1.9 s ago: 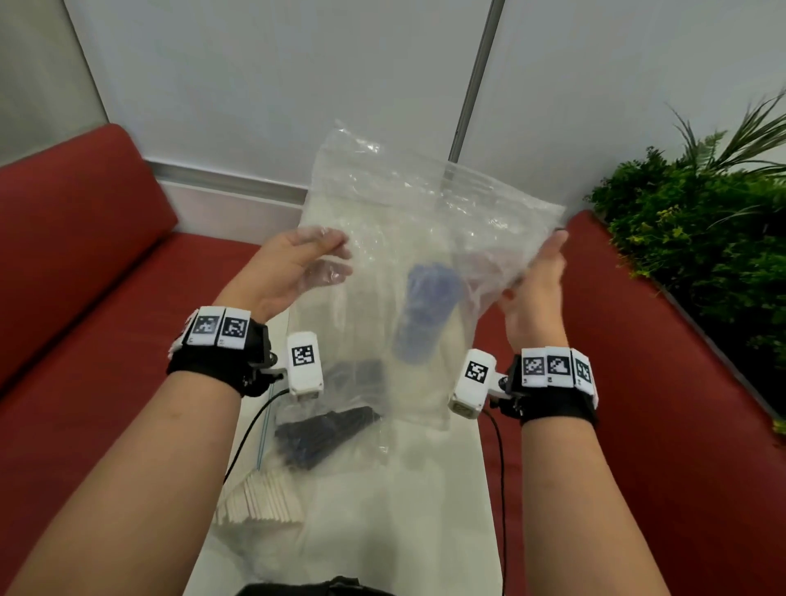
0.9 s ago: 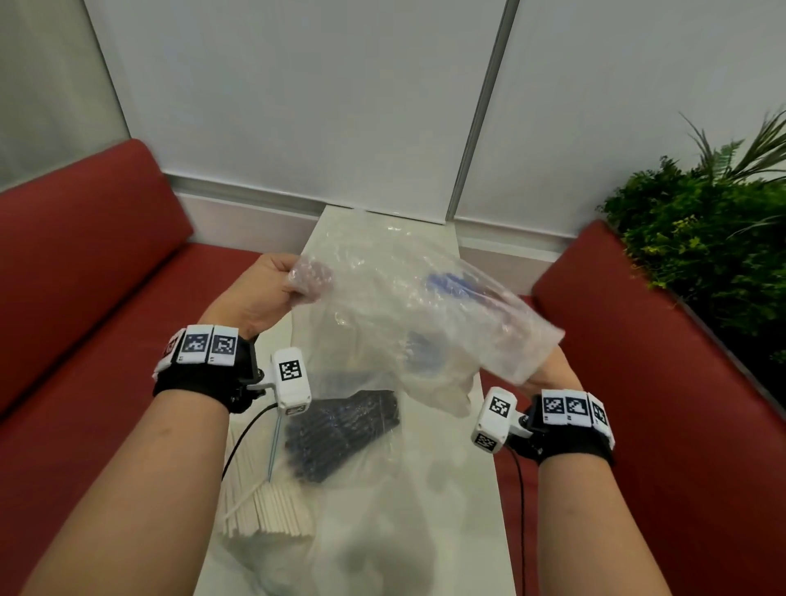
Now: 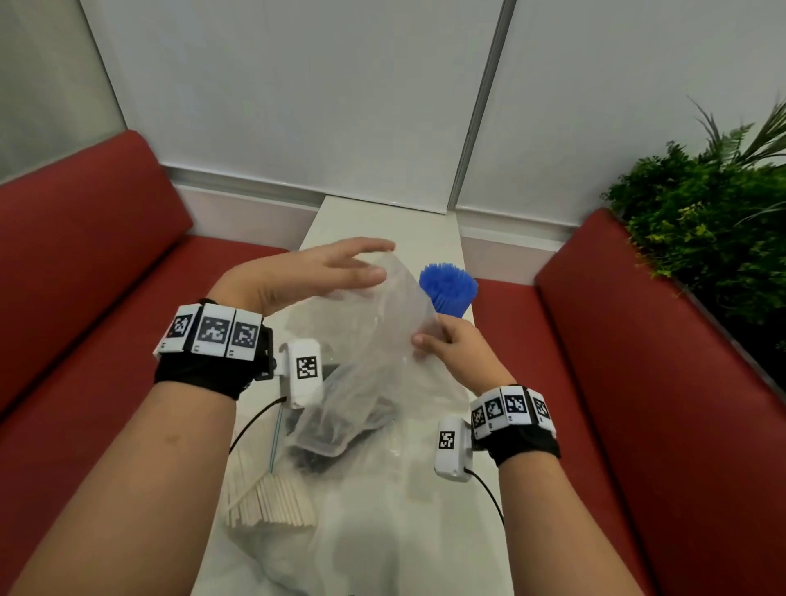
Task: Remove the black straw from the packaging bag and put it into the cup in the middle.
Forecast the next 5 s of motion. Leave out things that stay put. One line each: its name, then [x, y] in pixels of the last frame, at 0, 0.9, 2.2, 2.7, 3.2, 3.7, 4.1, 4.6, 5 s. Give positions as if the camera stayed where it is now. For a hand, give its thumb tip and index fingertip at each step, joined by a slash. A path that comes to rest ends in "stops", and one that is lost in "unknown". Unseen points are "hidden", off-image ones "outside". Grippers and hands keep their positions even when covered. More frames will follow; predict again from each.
empty clear plastic bag: [375, 356] [468, 465] [447, 532] [444, 528] [417, 554] stops
zip bag of black straws: [334, 424] [334, 424] [334, 424] [334, 424] [340, 401] [327, 367] [338, 373] [348, 398] [361, 381]
left hand: [385, 275]/[397, 250] [504, 416]/[508, 433] [444, 554]/[460, 465] [462, 475]/[457, 465] [288, 410]/[276, 416] [326, 349]/[312, 351] [356, 357]/[348, 349] [362, 336]/[358, 357] [341, 343]/[346, 350]
right hand: [415, 336]/[417, 339] [482, 438]/[482, 451] [436, 527]/[473, 469] [438, 556]/[468, 472] [339, 431]/[341, 404] [326, 336]/[325, 347] [355, 329]/[350, 340] [365, 346]/[358, 355] [385, 354]/[377, 353]

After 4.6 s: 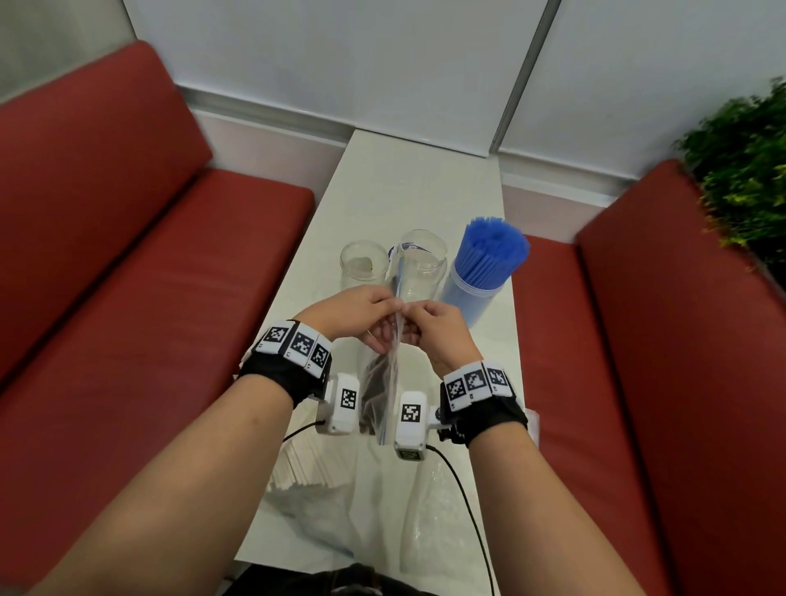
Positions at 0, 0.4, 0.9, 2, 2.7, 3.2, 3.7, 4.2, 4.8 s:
zip bag of black straws: [383, 362] [397, 346] [390, 350] [385, 333] [355, 344] [366, 332] [374, 325] [363, 322] [379, 321]
bunch of black straws: hidden hidden hidden hidden hidden hidden hidden [392, 299] [457, 194]
left hand: [404, 300]/[398, 321] [379, 304]/[385, 313] [359, 314]/[347, 311] [358, 323]/[373, 310] [327, 314]/[335, 327] [345, 300]/[360, 296] [340, 307]/[347, 313] [330, 296]/[342, 296] [337, 289]/[351, 289]
right hand: [405, 310]/[397, 319] [426, 320]/[419, 319] [443, 331]/[432, 331] [382, 362]/[406, 317] [361, 371]/[373, 317] [367, 354]/[376, 320] [388, 337]/[391, 328] [388, 297]/[390, 284] [445, 175]/[458, 163]

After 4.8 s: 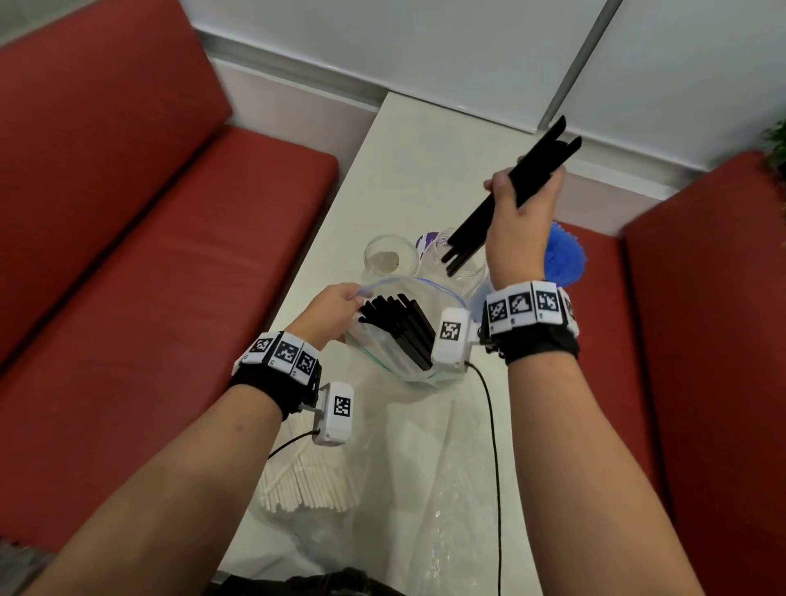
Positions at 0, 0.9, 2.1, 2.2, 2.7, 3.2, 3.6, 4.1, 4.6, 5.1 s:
zip bag of black straws: [403, 332] [405, 337] [372, 364] [368, 366] [390, 373] [399, 373] [395, 380] [397, 385] [399, 387] [401, 378]
bunch of black straws: [511, 197] [442, 271] [442, 271] [442, 271] hidden hidden hidden hidden hidden hidden
bunch of black straws: hidden hidden [396, 341] [401, 334] [428, 298] [428, 297] [409, 310] [392, 323] [409, 298] [486, 236]
left hand: [359, 297]/[375, 297] [372, 292]/[383, 300] [331, 328]/[345, 313] [350, 302]/[368, 281] [397, 324]/[412, 341] [406, 332]/[409, 335] [403, 351]/[401, 357] [386, 352]/[376, 361] [376, 335]/[380, 342] [369, 360]/[375, 354]
right hand: [503, 179]/[522, 166] [461, 227]/[468, 210] [388, 351]/[389, 335] [388, 336]/[388, 319] [430, 269]/[432, 261] [413, 267]/[431, 266] [387, 289]/[403, 286] [373, 302]/[384, 300] [401, 285]/[405, 285] [488, 220]/[492, 229]

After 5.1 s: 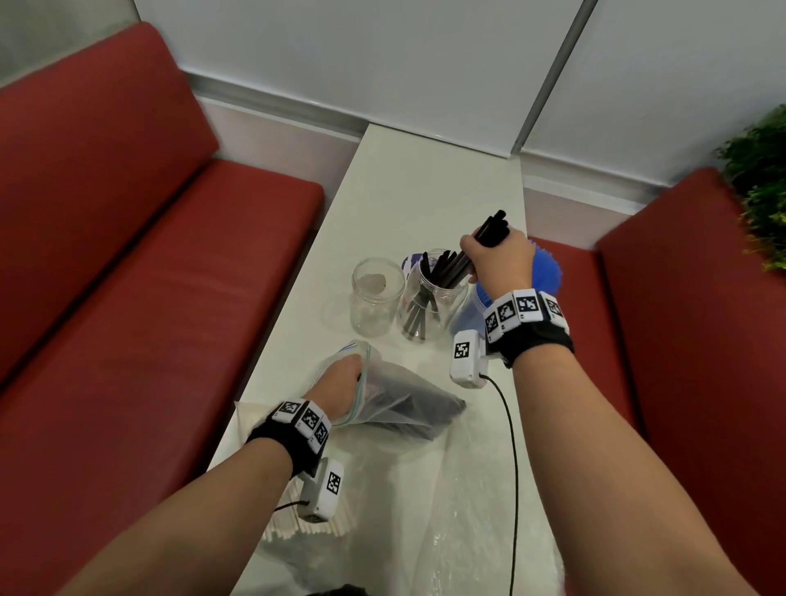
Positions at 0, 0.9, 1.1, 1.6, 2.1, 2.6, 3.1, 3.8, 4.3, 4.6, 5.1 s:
zip bag of black straws: [393, 396] [371, 396] [366, 408] [368, 408] [413, 403] [413, 403] [413, 403] [413, 403] [404, 396] [398, 393] [393, 398]
bunch of black straws: hidden hidden hidden [355, 371] [410, 285] [449, 275] [452, 278] [467, 255] [437, 283] hidden hidden
left hand: [361, 380]/[367, 374] [356, 382]/[357, 370] [347, 382]/[347, 374] [341, 378]/[345, 363] [339, 268]/[365, 293] [416, 307]/[435, 320] [410, 302]/[417, 314] [359, 341]/[366, 348] [373, 378]/[372, 378] [342, 398]/[340, 418] [354, 393]/[362, 386]
right hand: [467, 241]/[472, 249] [357, 329]/[338, 330] [363, 366]/[345, 357] [346, 381]/[348, 370] [389, 265]/[390, 269] [428, 245]/[443, 237] [443, 264]/[447, 269] [466, 242]/[468, 245] [441, 247]/[457, 223] [413, 279]/[438, 250] [424, 285]/[421, 264]

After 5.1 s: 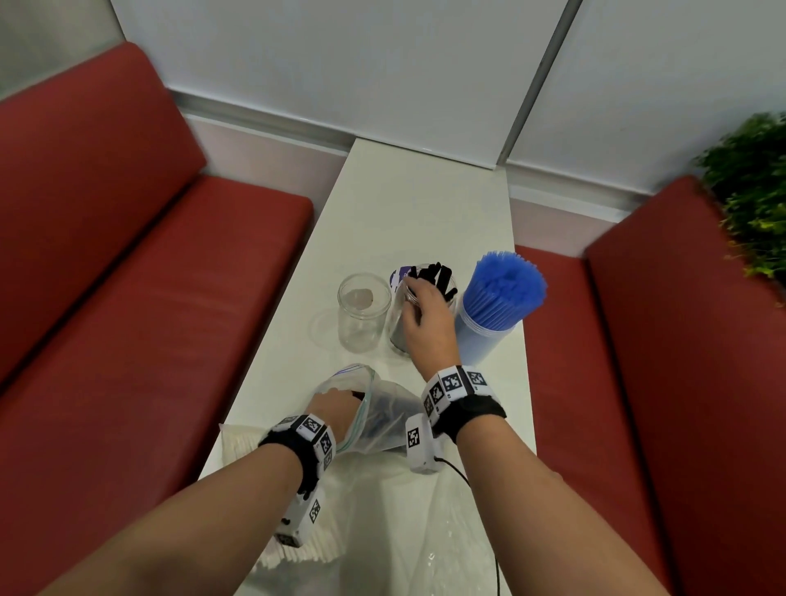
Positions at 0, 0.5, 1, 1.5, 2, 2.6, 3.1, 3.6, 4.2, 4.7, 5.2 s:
zip bag of black straws: [381, 415] [371, 429] [406, 436] [406, 436] [406, 436] [406, 436] [400, 412] [394, 410] [392, 409] [380, 423] [408, 416]
bunch of black straws: hidden [346, 408] [362, 337] [473, 271] [452, 289] [484, 238] [451, 278] [422, 285] hidden hidden hidden
bunch of black straws: hidden hidden hidden hidden hidden hidden hidden hidden hidden [362, 378] [376, 331]
left hand: [341, 412]/[349, 404] [334, 388]/[332, 374] [438, 287]/[399, 310] [403, 299]/[429, 332] [421, 325]/[426, 340] [362, 339]/[367, 341] [359, 387]/[372, 392] [363, 398]/[361, 384] [359, 395]/[361, 394] [341, 358]/[335, 359] [431, 287]/[395, 294]
right hand: [408, 301]/[405, 280] [357, 399]/[338, 367] [325, 330]/[348, 349] [421, 243]/[454, 273] [422, 269]/[429, 293] [481, 231]/[476, 235] [456, 266]/[454, 270] [425, 264]/[432, 241] [417, 286]/[432, 253] [344, 396]/[337, 372] [342, 335]/[358, 361]

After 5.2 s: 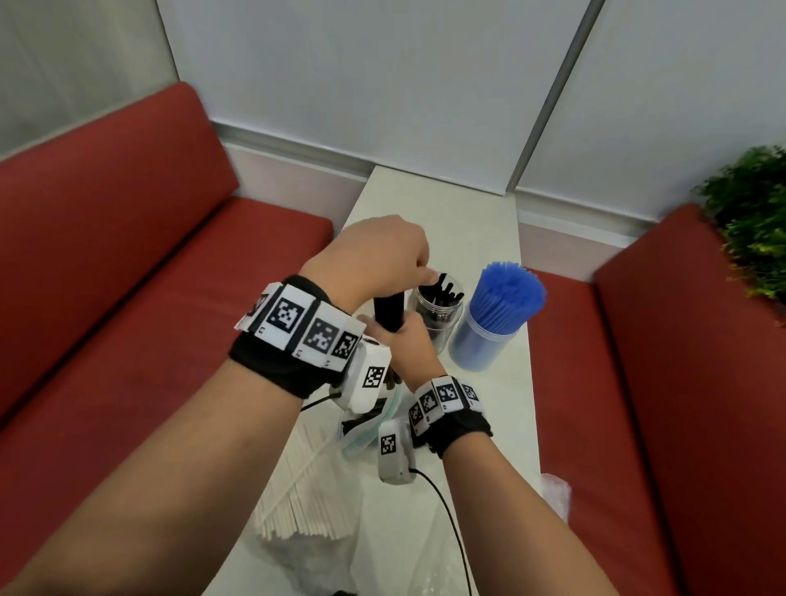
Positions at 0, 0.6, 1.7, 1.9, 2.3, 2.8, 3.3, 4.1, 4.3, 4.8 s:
zip bag of black straws: [375, 420] [375, 420] [375, 420] [375, 420] [375, 420] [412, 394] [405, 401] [395, 399] [400, 388] [400, 388]
bunch of black straws: [389, 313] [476, 241] [431, 292] [432, 292] [480, 253] [462, 277] [435, 291] hidden hidden hidden
bunch of black straws: hidden hidden hidden hidden hidden hidden hidden [381, 357] [382, 336] [441, 271]
left hand: [437, 274]/[407, 280] [436, 293]/[455, 320] [397, 311]/[404, 317] [402, 308]/[412, 317] [372, 354]/[379, 363] [382, 395]/[381, 393] [367, 398]/[366, 392] [365, 334]/[364, 335] [390, 315]/[374, 309] [392, 193]/[416, 215]
right hand: [360, 320]/[373, 340] [422, 231]/[441, 250] [440, 258]/[444, 263] [435, 274]/[435, 274] [486, 241]/[486, 238] [470, 267]/[467, 265] [442, 264]/[451, 243] [365, 374]/[362, 353] [359, 336]/[362, 340] [400, 260]/[416, 280]

